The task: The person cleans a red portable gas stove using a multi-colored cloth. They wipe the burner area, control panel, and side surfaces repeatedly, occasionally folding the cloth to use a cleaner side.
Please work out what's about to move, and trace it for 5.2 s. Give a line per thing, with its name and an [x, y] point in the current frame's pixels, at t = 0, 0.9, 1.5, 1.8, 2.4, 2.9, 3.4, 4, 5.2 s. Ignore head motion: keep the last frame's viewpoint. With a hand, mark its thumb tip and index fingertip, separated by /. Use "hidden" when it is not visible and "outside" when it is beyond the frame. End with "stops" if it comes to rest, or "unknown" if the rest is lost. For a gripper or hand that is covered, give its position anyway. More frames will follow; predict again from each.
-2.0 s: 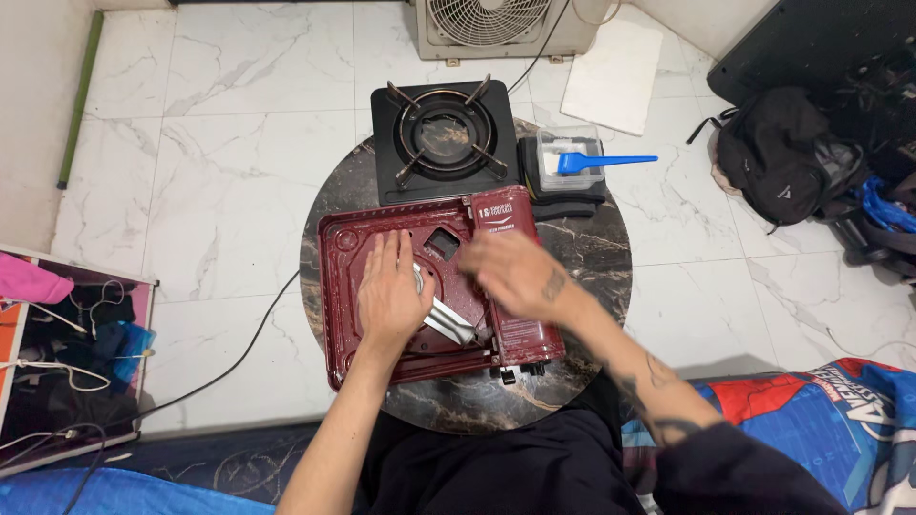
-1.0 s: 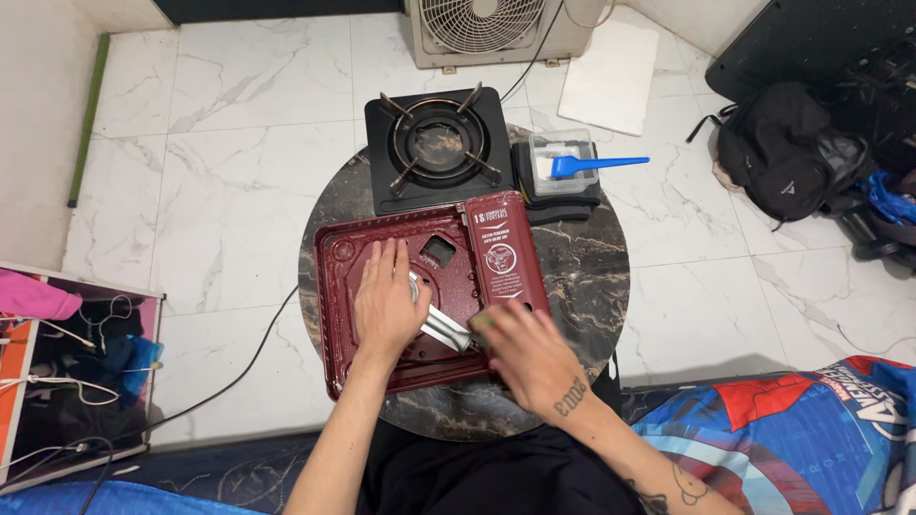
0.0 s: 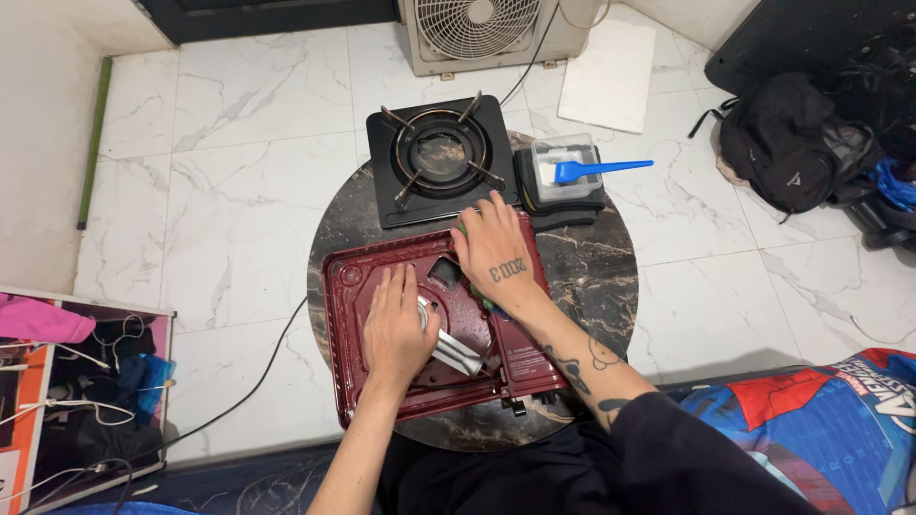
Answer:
multi-colored cloth: [481, 286] [505, 267] [552, 331] [533, 271] [561, 387] [517, 277] [508, 276] [496, 276] [526, 326]
left hand: [427, 306]/[407, 268] [430, 314]/[412, 274] [429, 317]/[412, 273] [431, 315]/[414, 274] [428, 315]/[410, 277] [428, 315]/[412, 276] [426, 310]/[407, 273] [429, 311]/[411, 272] [520, 328]/[491, 276]
right hand: [456, 235]/[464, 224] [488, 218]/[500, 227] [547, 298]/[553, 283] [535, 223]/[543, 195] [563, 364]/[570, 335] [505, 234]/[519, 203] [482, 376]/[482, 345] [480, 297]/[474, 261] [562, 266]/[527, 237]

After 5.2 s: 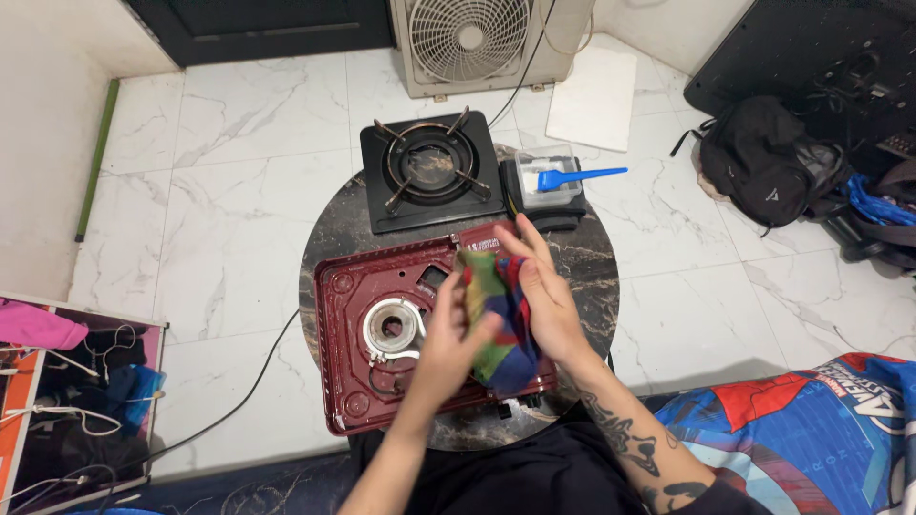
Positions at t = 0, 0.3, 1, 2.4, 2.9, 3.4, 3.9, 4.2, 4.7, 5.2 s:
multi-colored cloth: [499, 318] [516, 288] [491, 300] [551, 368] [584, 307] [570, 299] [569, 290] [564, 280] [571, 282] [582, 283]
left hand: [495, 320]/[469, 273] [473, 312]/[458, 265] [402, 297]/[393, 280] [413, 311]/[413, 295] stops
right hand: [529, 258]/[499, 234] [584, 220]/[545, 212] [486, 294]/[498, 245] [519, 331]/[554, 272] [573, 319]/[594, 283] [564, 268]/[577, 242] [551, 220]/[562, 228] [560, 242]/[568, 254] [564, 214]/[569, 228] [604, 222]/[594, 246]

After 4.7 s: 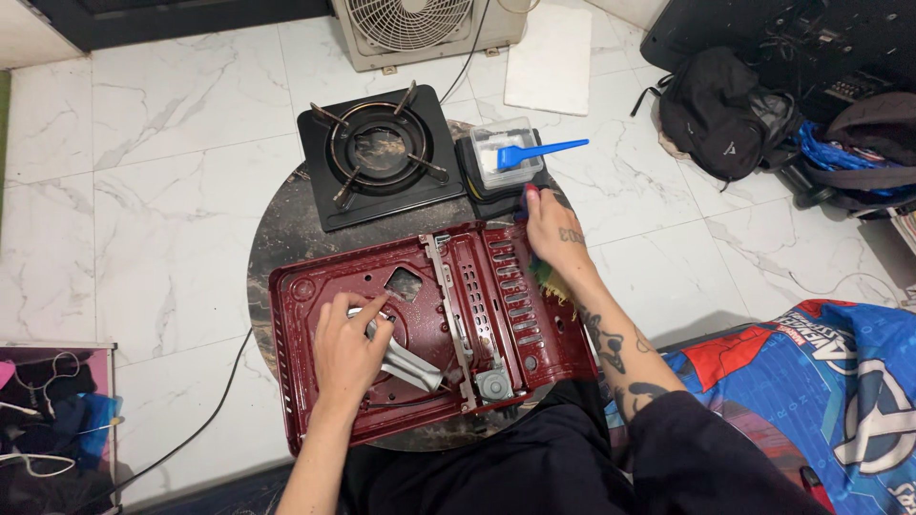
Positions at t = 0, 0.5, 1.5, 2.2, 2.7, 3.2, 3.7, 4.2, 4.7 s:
multi-colored cloth: [544, 265] [555, 264] [563, 308] [569, 329] [634, 340] [483, 293] [523, 213] [520, 221] [517, 228]
left hand: [382, 319]/[381, 298] [379, 319]/[378, 300] [380, 319]/[382, 301] [378, 316]/[377, 298] [430, 303]/[409, 261] [467, 271]/[458, 247] [521, 226]/[515, 205] [541, 302]/[539, 299] [508, 226]/[514, 207]
right hand: [532, 194]/[538, 208] [573, 200]/[565, 225] [553, 281]/[567, 272] [561, 306]/[573, 282] [645, 291]/[641, 263] [528, 291]/[518, 259] [565, 283]/[559, 254] [567, 284]/[562, 255] [562, 290]/[557, 259]

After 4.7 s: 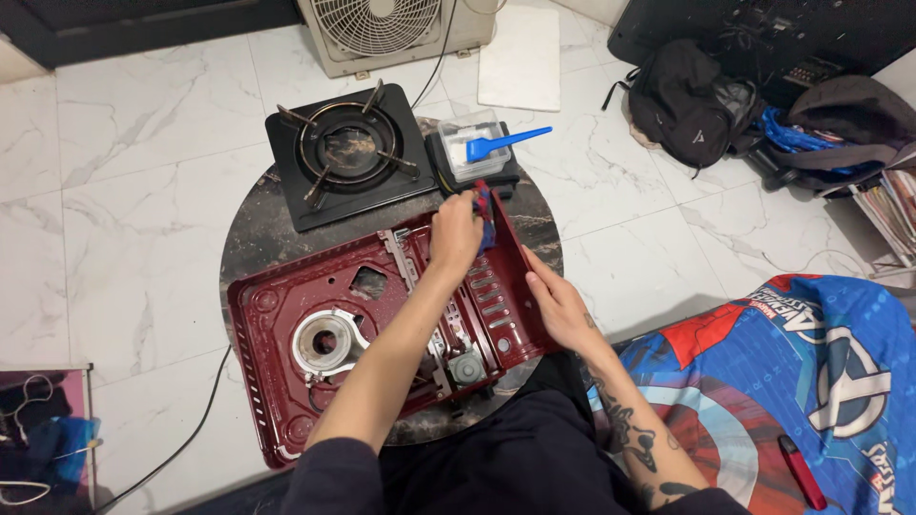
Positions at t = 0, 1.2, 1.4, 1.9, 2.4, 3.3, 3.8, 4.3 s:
multi-colored cloth: [485, 217] [489, 243] [497, 231] [546, 351] [518, 336] [508, 286] [484, 239] [502, 310]
left hand: [476, 216]/[482, 196] [485, 211]/[479, 206] [491, 210]/[491, 200] [542, 324]/[535, 317] [516, 303]/[516, 304] [493, 307]/[493, 303] [469, 246]/[471, 240] [491, 316]/[493, 310]
right hand: [531, 274]/[525, 245] [535, 292]/[525, 243] [531, 283]/[529, 243] [542, 264]/[532, 241] [531, 275]/[528, 245] [533, 291]/[526, 247] stops

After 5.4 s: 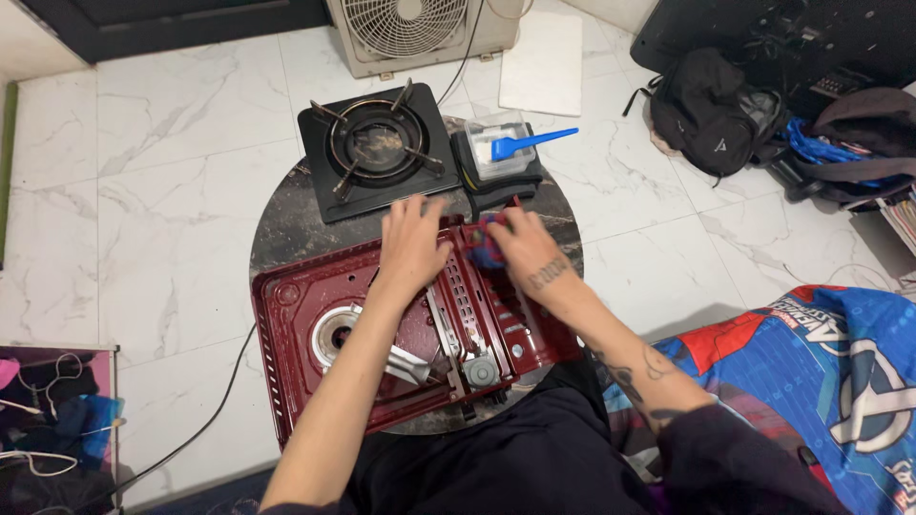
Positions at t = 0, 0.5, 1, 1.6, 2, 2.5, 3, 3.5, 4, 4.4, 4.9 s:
multi-colored cloth: [488, 246] [478, 261] [484, 301] [470, 247] [512, 326] [483, 276] [477, 258] [518, 357] [503, 321] [465, 236] [503, 331]
left hand: [447, 249]/[440, 204] [440, 231]/[441, 222] [435, 233]/[442, 224] [435, 236]/[444, 224] [432, 237]/[442, 224] [434, 239]/[441, 229] [433, 236]/[441, 227] [434, 236]/[441, 225] [434, 231]/[441, 223] [435, 232]/[445, 220] [443, 230]/[449, 226]
right hand: [516, 249]/[491, 224] [500, 273]/[480, 253] [503, 289]/[488, 286] [492, 255]/[488, 242] [526, 345]/[523, 337] [500, 282]/[486, 263] [499, 272]/[485, 255] [534, 376]/[520, 354] [509, 325]/[502, 301] [486, 242]/[474, 222] [524, 343]/[512, 330]

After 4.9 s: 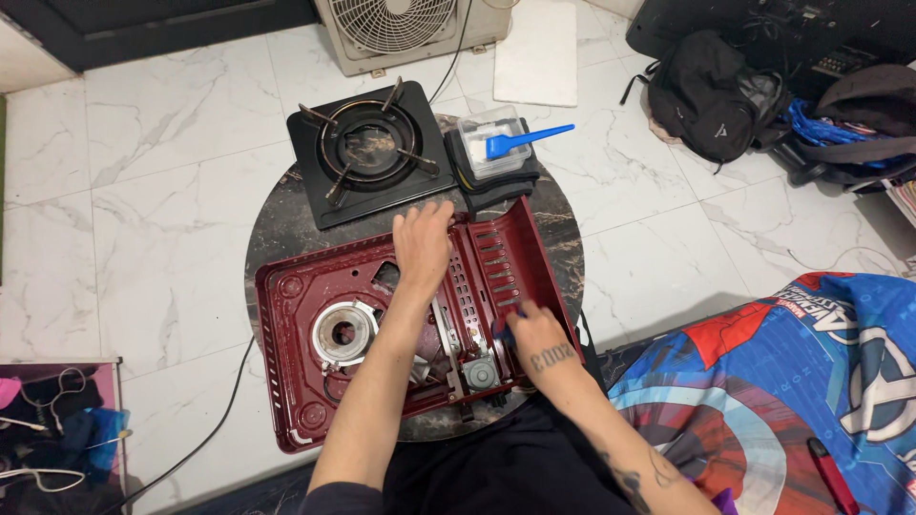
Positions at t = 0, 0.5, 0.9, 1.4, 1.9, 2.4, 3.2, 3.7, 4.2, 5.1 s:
red portable gas stove: [389, 329] [384, 327] [380, 337] [383, 334] [372, 334] [369, 333] [375, 328] [383, 330] [385, 328] [375, 329]
multi-colored cloth: [505, 323] [618, 293] [652, 269] [556, 276] [457, 232] [486, 355] [457, 286] [418, 260] [460, 307] [462, 233]
left hand: [441, 223]/[447, 218] [509, 224]/[513, 195] [528, 268]/[518, 251] [431, 276]/[418, 238] [432, 248]/[406, 216] [429, 248]/[402, 218] [408, 251]/[394, 214] [392, 234]/[377, 202] [382, 227]/[376, 199] [433, 244]/[399, 210]
right hand: [527, 335]/[514, 322] [634, 310]/[627, 262] [690, 249]/[642, 241] [560, 270]/[580, 242] [469, 207]/[446, 195] [496, 350]/[486, 312] [453, 323]/[441, 302] [420, 252]/[404, 225] [429, 370]/[430, 314] [466, 226]/[467, 207]

